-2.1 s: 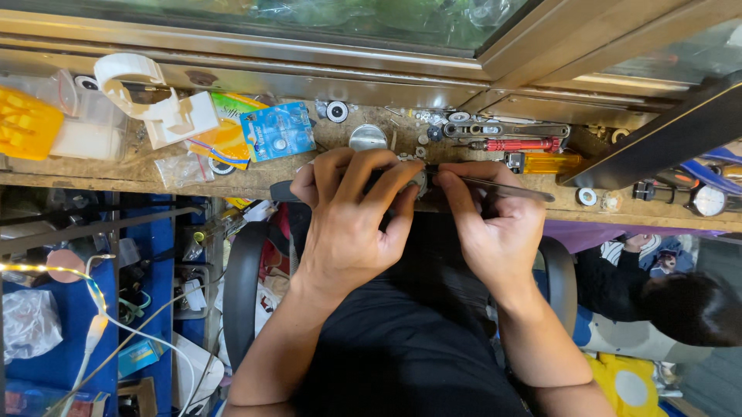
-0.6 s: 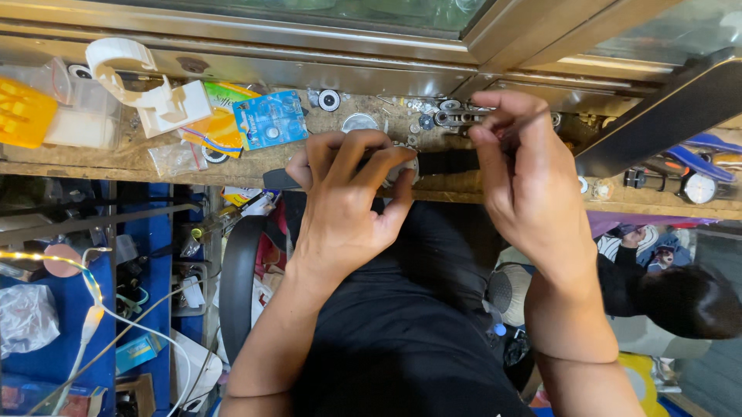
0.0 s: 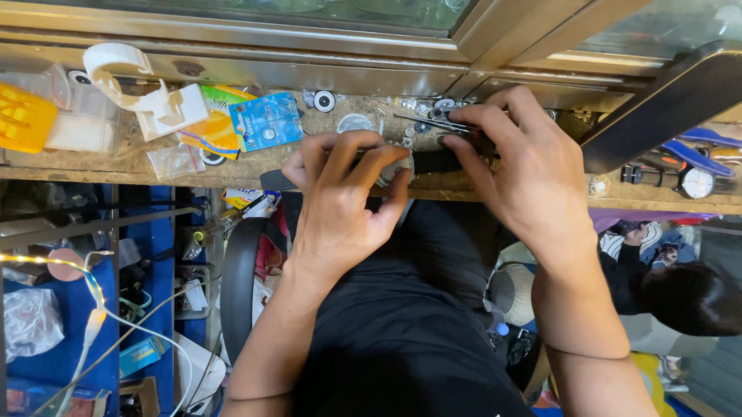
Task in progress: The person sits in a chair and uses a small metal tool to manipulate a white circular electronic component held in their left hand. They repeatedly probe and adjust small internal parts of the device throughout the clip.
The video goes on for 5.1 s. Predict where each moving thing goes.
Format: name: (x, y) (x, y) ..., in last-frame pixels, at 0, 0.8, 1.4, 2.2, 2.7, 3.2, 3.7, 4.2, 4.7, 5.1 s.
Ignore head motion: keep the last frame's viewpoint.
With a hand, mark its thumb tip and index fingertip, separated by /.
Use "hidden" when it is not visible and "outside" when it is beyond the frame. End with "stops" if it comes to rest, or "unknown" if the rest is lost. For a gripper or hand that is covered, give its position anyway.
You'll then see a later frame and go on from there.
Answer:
metal tweezers: (436, 123) (391, 122) stops
small precision screwdriver: (443, 123) (483, 118) (434, 124) (428, 124) (425, 134) hidden hidden hidden hidden hidden
left hand: (402, 168)/(403, 157) (401, 171)/(399, 156) (403, 169)/(398, 172) (401, 169)/(396, 177) (402, 170)/(397, 176) (397, 173)/(401, 173) (399, 170)/(398, 175) (403, 169)/(405, 173) (405, 169)/(407, 168) (401, 174)/(408, 166)
right hand: (451, 133)/(459, 113) (493, 117)/(487, 98) (437, 118)/(424, 114) (428, 121)/(417, 120) (412, 143)/(423, 135) (406, 142)/(443, 164) (439, 137)/(445, 147) (461, 139)/(456, 158) (448, 142)/(459, 165) (434, 141)/(438, 149)

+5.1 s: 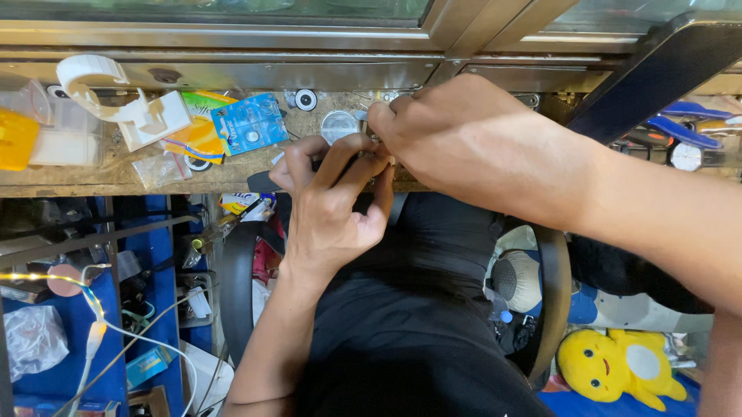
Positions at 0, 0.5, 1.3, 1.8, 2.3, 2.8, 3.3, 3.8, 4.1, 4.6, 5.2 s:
metal tweezers: (362, 115) (362, 115) (362, 115) (362, 115) (362, 115) (382, 127) (388, 123) (406, 109) (396, 96) (375, 125) (366, 132)
small precision screwdriver: hidden hidden hidden (435, 101) (446, 94) (453, 90) (460, 86) (467, 81) (449, 84) hidden hidden
left hand: (382, 168)/(387, 159) (379, 173)/(386, 161) (379, 171)/(390, 158) (386, 172)/(386, 160) (317, 168)/(315, 161) (318, 137)/(321, 129) (307, 143)/(308, 132) (305, 145)/(304, 133) (299, 146)/(300, 133) (300, 149)/(301, 142) (309, 155)/(311, 153)
right hand: (412, 133)/(416, 141) (417, 132)/(434, 146) (417, 135)/(432, 144) (443, 111)/(441, 92) (463, 134)/(426, 109) (417, 132)/(419, 115) (421, 136)/(421, 114) (436, 128)/(444, 109) (414, 121)/(395, 111) (370, 123)/(364, 119) (365, 127)/(358, 125)

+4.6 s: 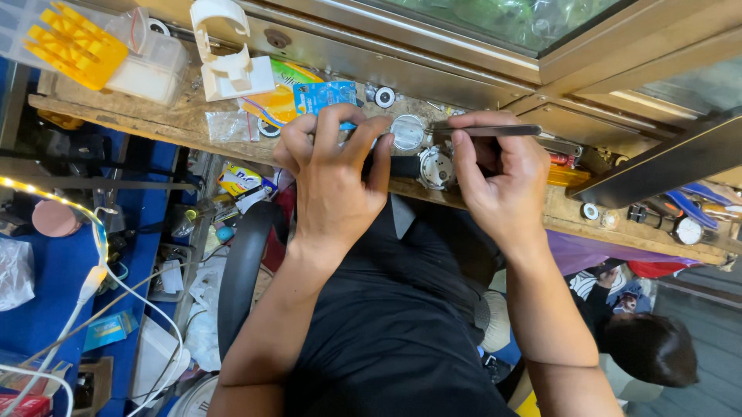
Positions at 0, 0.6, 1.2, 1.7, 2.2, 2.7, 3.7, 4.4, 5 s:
metal tweezers: (487, 131) (479, 135) (471, 141) (473, 140) (467, 141) (475, 137) (470, 132) (457, 143) (464, 143)
left hand: (385, 139)/(390, 132) (391, 146)/(395, 145) (399, 149)/(402, 147) (399, 149)/(399, 147) (399, 148)/(400, 147) (400, 149)/(401, 148) (400, 150)/(403, 147) stops
right hand: (461, 130)/(454, 125) (456, 133)/(448, 130) (449, 137)/(443, 129) (447, 135)/(442, 130) (446, 137)/(442, 128) (450, 132)/(444, 127) (445, 130)/(440, 123) (434, 136)/(432, 129) (440, 136)/(434, 131)

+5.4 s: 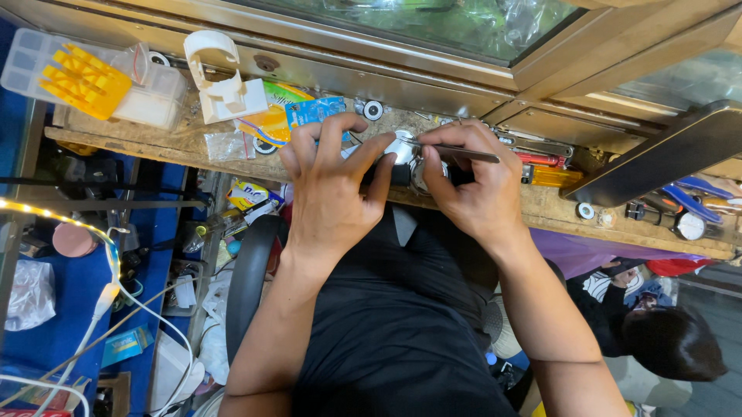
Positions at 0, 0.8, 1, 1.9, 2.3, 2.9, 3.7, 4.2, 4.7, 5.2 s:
metal tweezers: (454, 151) (452, 147) (456, 147) (491, 170) (485, 171) (483, 171) (481, 170) (479, 172) (480, 170) (484, 168)
left hand: (388, 157)/(392, 142) (388, 156)/(397, 141) (386, 156)/(397, 138) (390, 158)/(404, 149) (397, 172)/(419, 163) stops
right hand: (429, 146)/(422, 141) (426, 145)/(420, 138) (430, 144)/(425, 138) (460, 166)/(458, 160) (455, 167)/(451, 164) (453, 170)/(451, 165) (451, 169)/(449, 164) (448, 170)/(446, 165) (451, 169)/(447, 163) (454, 168)/(451, 163)

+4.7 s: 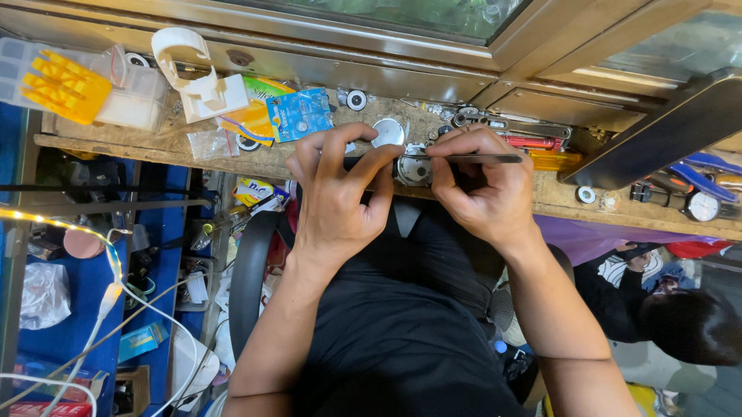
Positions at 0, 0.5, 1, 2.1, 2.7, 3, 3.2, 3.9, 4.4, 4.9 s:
metal tweezers: (466, 158) (470, 155) (469, 156) (476, 158) (484, 154) (474, 149) (472, 148) (467, 155) (470, 143) (458, 137)
right hand: (436, 158)/(432, 152) (439, 157)/(436, 151) (438, 157)/(435, 151) (444, 156)/(441, 154) (453, 152)/(451, 146) (443, 149)/(440, 145) (441, 148)/(437, 146) (435, 156)/(431, 151) (438, 149)/(435, 145) (430, 148)/(425, 147)

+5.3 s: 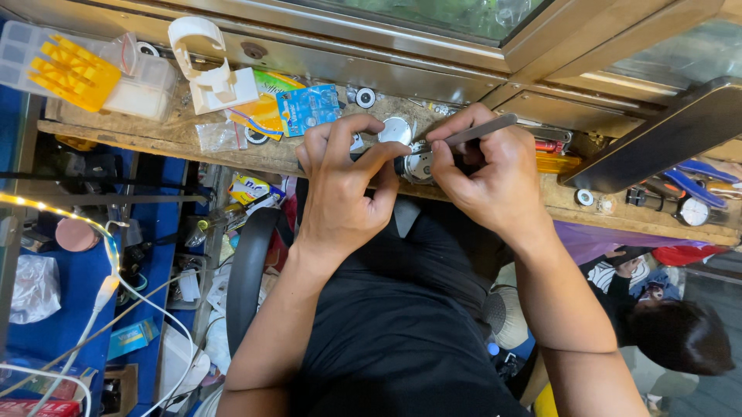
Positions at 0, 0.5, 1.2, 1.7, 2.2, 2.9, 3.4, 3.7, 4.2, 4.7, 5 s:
metal tweezers: (467, 134) (471, 139) (473, 140) (485, 142) (482, 147) (477, 152) (481, 154) (495, 149) (538, 141) (455, 142) (377, 118)
left hand: (384, 163)/(406, 156) (383, 164)/(404, 155) (382, 164)/(405, 155) (387, 163)/(410, 154) (384, 164)/(410, 156) (383, 167)/(408, 159) (382, 168)/(410, 160) (384, 166)/(409, 159) (385, 163)/(408, 158) (411, 172)/(409, 139) (354, 142)/(366, 139)
right hand: (437, 142)/(435, 144) (440, 148)/(437, 145) (442, 147)/(440, 142) (448, 142)/(448, 138) (447, 147)/(444, 144) (444, 152)/(441, 148) (450, 153)/(449, 151) (463, 148)/(462, 143) (509, 135)/(510, 125) (419, 153)/(422, 135) (460, 138)/(445, 104)

